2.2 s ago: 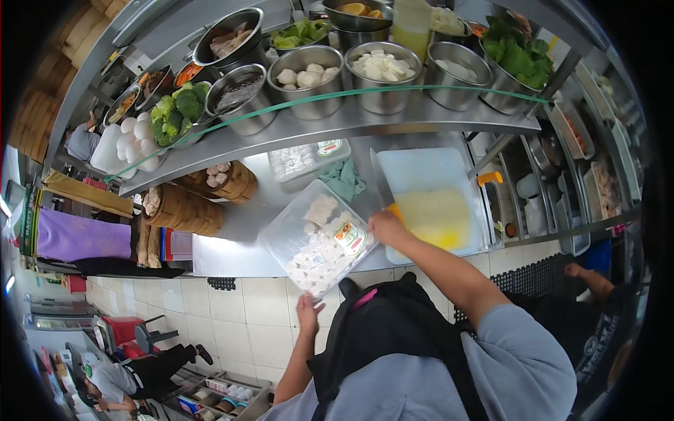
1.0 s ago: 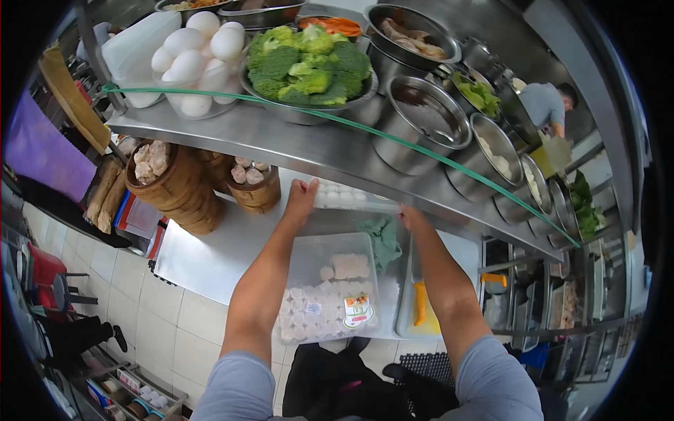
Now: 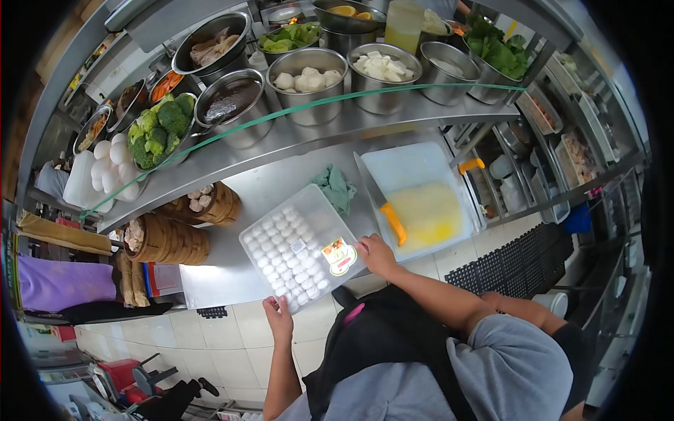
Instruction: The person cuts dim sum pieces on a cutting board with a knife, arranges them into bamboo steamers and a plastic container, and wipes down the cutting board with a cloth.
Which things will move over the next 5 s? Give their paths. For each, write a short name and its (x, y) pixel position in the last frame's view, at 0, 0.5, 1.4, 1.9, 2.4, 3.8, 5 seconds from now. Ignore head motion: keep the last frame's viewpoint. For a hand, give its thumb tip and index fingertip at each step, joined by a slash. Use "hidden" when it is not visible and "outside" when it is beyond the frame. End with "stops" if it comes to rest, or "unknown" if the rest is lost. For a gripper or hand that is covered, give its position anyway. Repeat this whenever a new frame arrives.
knife with an orange handle: (382, 201) (385, 206) (338, 241) (329, 280) (396, 269) (409, 250) (498, 201)
green cloth: (335, 188) (335, 188) (335, 188) (340, 193) (447, 172) (507, 216) (510, 181)
left hand: (282, 298)/(274, 297) (284, 285)/(269, 275) (353, 253)/(351, 246) (358, 296)/(359, 300) (408, 287)/(406, 293) (426, 258)/(425, 270) (505, 217)/(501, 208)
right hand: (356, 247)/(361, 248) (401, 228)/(408, 220) (373, 267)/(365, 272) (355, 191)/(342, 184) (461, 173)/(446, 167) (517, 201)/(506, 204) (515, 177)/(516, 177)

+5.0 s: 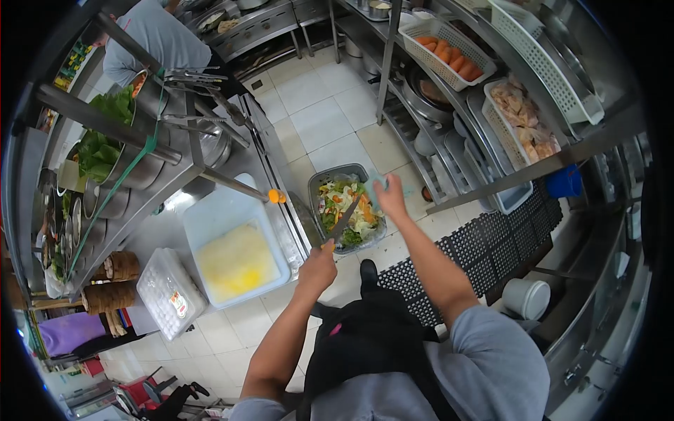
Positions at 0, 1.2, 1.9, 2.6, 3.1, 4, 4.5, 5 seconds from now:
knife with an orange handle: (339, 228) (234, 299) (225, 297) (225, 289) (247, 291) (255, 288) (243, 283) (252, 280)
green cloth: (375, 187) (225, 274) (239, 251) (223, 256) (231, 247) (237, 259) (236, 246) (238, 244)
left hand: (330, 258)/(331, 243) (242, 322)/(235, 313) (238, 319)/(231, 310) (238, 308)/(230, 299) (246, 312)/(241, 300) (255, 314)/(247, 303) (243, 303)/(235, 294) (250, 298)/(243, 286)
right hand: (374, 184)/(382, 180) (258, 267)/(254, 258) (264, 248)/(255, 232) (252, 250)/(244, 236) (252, 238)/(243, 224) (253, 246)/(248, 233) (252, 231)/(248, 218) (253, 228)/(244, 217)

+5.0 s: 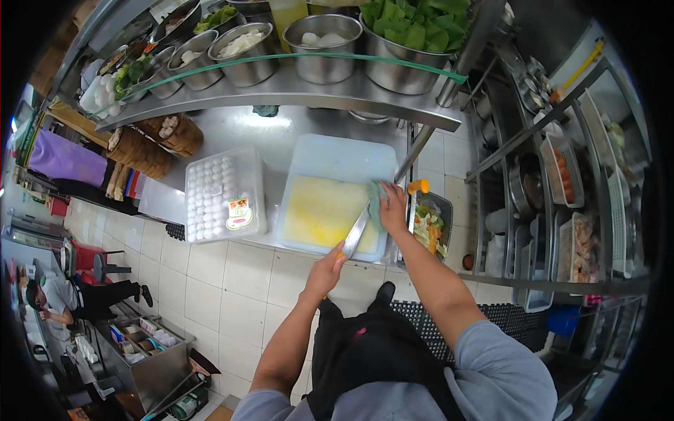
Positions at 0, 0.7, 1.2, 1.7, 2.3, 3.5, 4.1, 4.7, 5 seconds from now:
knife with an orange handle: (352, 241) (301, 264) (326, 239) (356, 261) (348, 263) (404, 241) (311, 300) (268, 302) (246, 307)
green cloth: (377, 202) (374, 215) (375, 215) (376, 222) (375, 215) (404, 258) (394, 197) (301, 244) (364, 256)
left hand: (338, 257)/(336, 240) (311, 287)/(303, 273) (329, 268)/(323, 251) (347, 286)/(342, 270) (338, 284)/(331, 269) (383, 275)/(393, 260) (304, 333)/(307, 315) (270, 336)/(265, 320) (251, 336)/(244, 321)
right hand: (382, 197)/(382, 183) (378, 218)/(377, 205) (378, 218)/(380, 202) (372, 232)/(373, 211) (375, 222)/(378, 204) (412, 248)/(401, 246) (400, 208)/(400, 191) (318, 254)/(307, 243) (370, 265)/(360, 253)

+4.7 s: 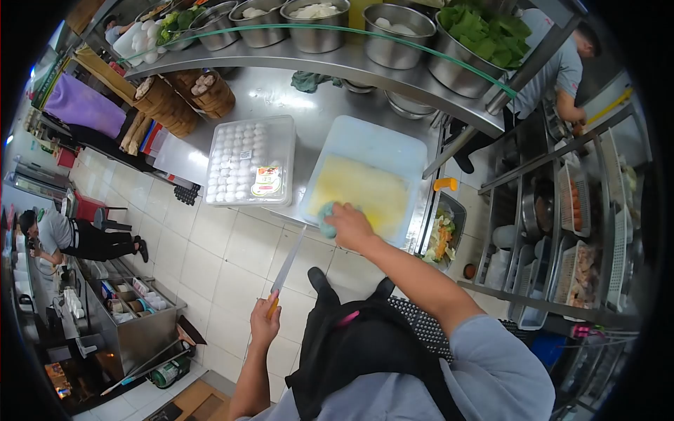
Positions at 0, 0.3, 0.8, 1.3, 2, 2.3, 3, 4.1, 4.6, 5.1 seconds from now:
knife with an orange handle: (282, 275) (259, 278) (250, 271) (234, 287) (244, 280) (245, 281) (255, 284) (309, 186) (366, 177) (364, 181)
green cloth: (329, 220) (386, 242) (333, 151) (396, 125) (322, 128) (302, 191) (300, 224) (427, 212) (421, 251) (421, 214)
left hand: (278, 310)/(277, 293) (256, 308)/(253, 292) (242, 300)/(240, 285) (230, 308)/(228, 299) (238, 305)/(235, 291) (241, 305)/(237, 292) (251, 307)/(248, 294) (315, 207)/(310, 194) (351, 197)/(348, 180) (212, 192)/(197, 186)
right hand: (344, 232)/(335, 220) (391, 252)/(383, 239) (350, 161)/(342, 149) (390, 129)/(397, 124) (326, 139)/(322, 130) (317, 184)/(307, 185) (313, 228)/(304, 222) (425, 223)/(427, 209) (425, 262)/(420, 248) (417, 227)/(427, 209)

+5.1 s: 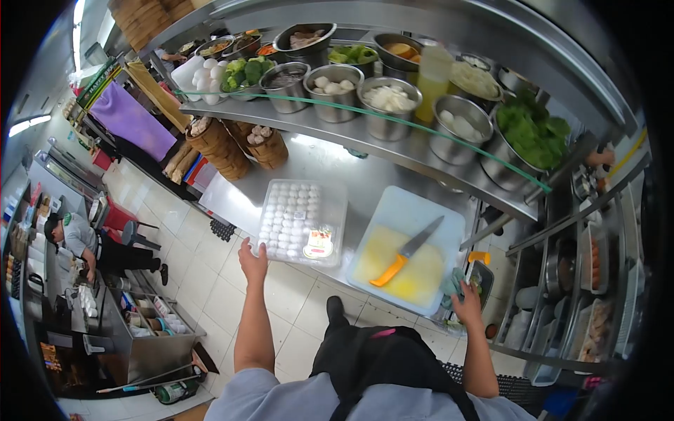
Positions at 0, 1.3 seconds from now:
left hand: (264, 245)/(249, 237) (221, 168)/(214, 159)

